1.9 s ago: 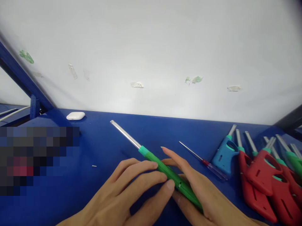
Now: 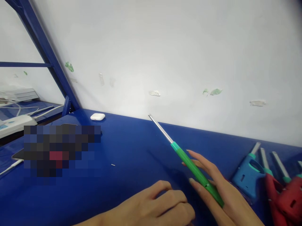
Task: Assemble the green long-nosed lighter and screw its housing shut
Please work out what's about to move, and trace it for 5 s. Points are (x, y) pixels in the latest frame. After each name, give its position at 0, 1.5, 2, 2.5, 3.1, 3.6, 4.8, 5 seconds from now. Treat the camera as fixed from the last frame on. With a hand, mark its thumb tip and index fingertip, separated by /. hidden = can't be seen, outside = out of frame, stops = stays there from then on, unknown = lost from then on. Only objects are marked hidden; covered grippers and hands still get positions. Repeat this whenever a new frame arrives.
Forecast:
green long-nosed lighter: (186, 160) (188, 161) (196, 156) (191, 159) (192, 157) (191, 158) (179, 173) (174, 171)
right hand: (195, 180)/(190, 155) (202, 170)/(190, 164) (207, 164)/(191, 164) (204, 168)/(191, 169) (202, 160)/(188, 164) (203, 162)/(190, 176) (191, 186)/(174, 193) (187, 189)/(175, 201)

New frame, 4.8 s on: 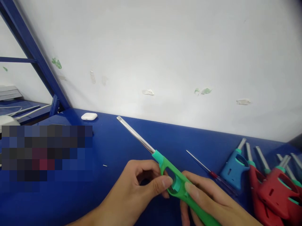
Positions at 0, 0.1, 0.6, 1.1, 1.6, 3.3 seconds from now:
green long-nosed lighter: (170, 171) (165, 169) (165, 163) (169, 161) (187, 178) (150, 147)
left hand: (176, 178)/(171, 192) (170, 177)/(163, 194) (168, 168)/(164, 174) (179, 216)/(172, 164) (156, 215)/(178, 175) (151, 143)/(153, 158)
right hand: (181, 182)/(166, 190) (177, 186)/(167, 198) (187, 189)/(166, 185) (173, 223)/(161, 191) (175, 185)/(175, 208) (178, 186)/(170, 192)

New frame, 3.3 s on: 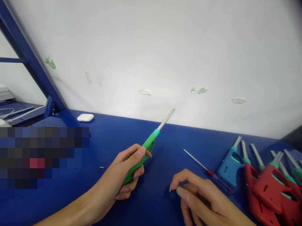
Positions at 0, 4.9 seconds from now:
green long-nosed lighter: (147, 148) (134, 159)
left hand: (147, 143)/(150, 159) (133, 182)/(129, 179)

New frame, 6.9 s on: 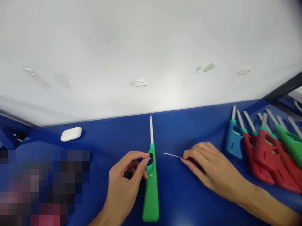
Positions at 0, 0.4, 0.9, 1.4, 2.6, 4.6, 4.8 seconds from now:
green long-nosed lighter: (152, 165) (152, 165) (157, 158) (161, 187) (180, 207) (149, 201) (155, 205)
small red-handled screwdriver: (184, 158) (185, 154) (185, 154) (185, 154) outside hidden outside
left hand: (147, 158)/(148, 158) (141, 150)/(141, 148) (138, 154)/(142, 151) (148, 173)/(162, 173) (203, 197)/(205, 203) outside/(230, 219) (218, 218)/(240, 198)
right hand: (187, 158)/(185, 161) (175, 174)/(175, 168) (161, 170)/(173, 175) (181, 210)/(174, 182) outside unknown

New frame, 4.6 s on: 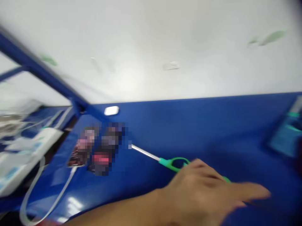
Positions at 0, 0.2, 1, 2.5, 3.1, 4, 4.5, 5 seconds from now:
green long-nosed lighter: (178, 167) (187, 167) (194, 166) (186, 166) stops
small red-handled screwdriver: hidden outside outside outside outside outside (296, 203) (286, 204)
left hand: (253, 215)/(276, 207) (260, 200)/outside (247, 190)/(288, 185) (243, 199)/(276, 184) (240, 198)/(272, 182) (242, 198)/(271, 187) (241, 199)/(270, 187) (241, 199)/(268, 185)

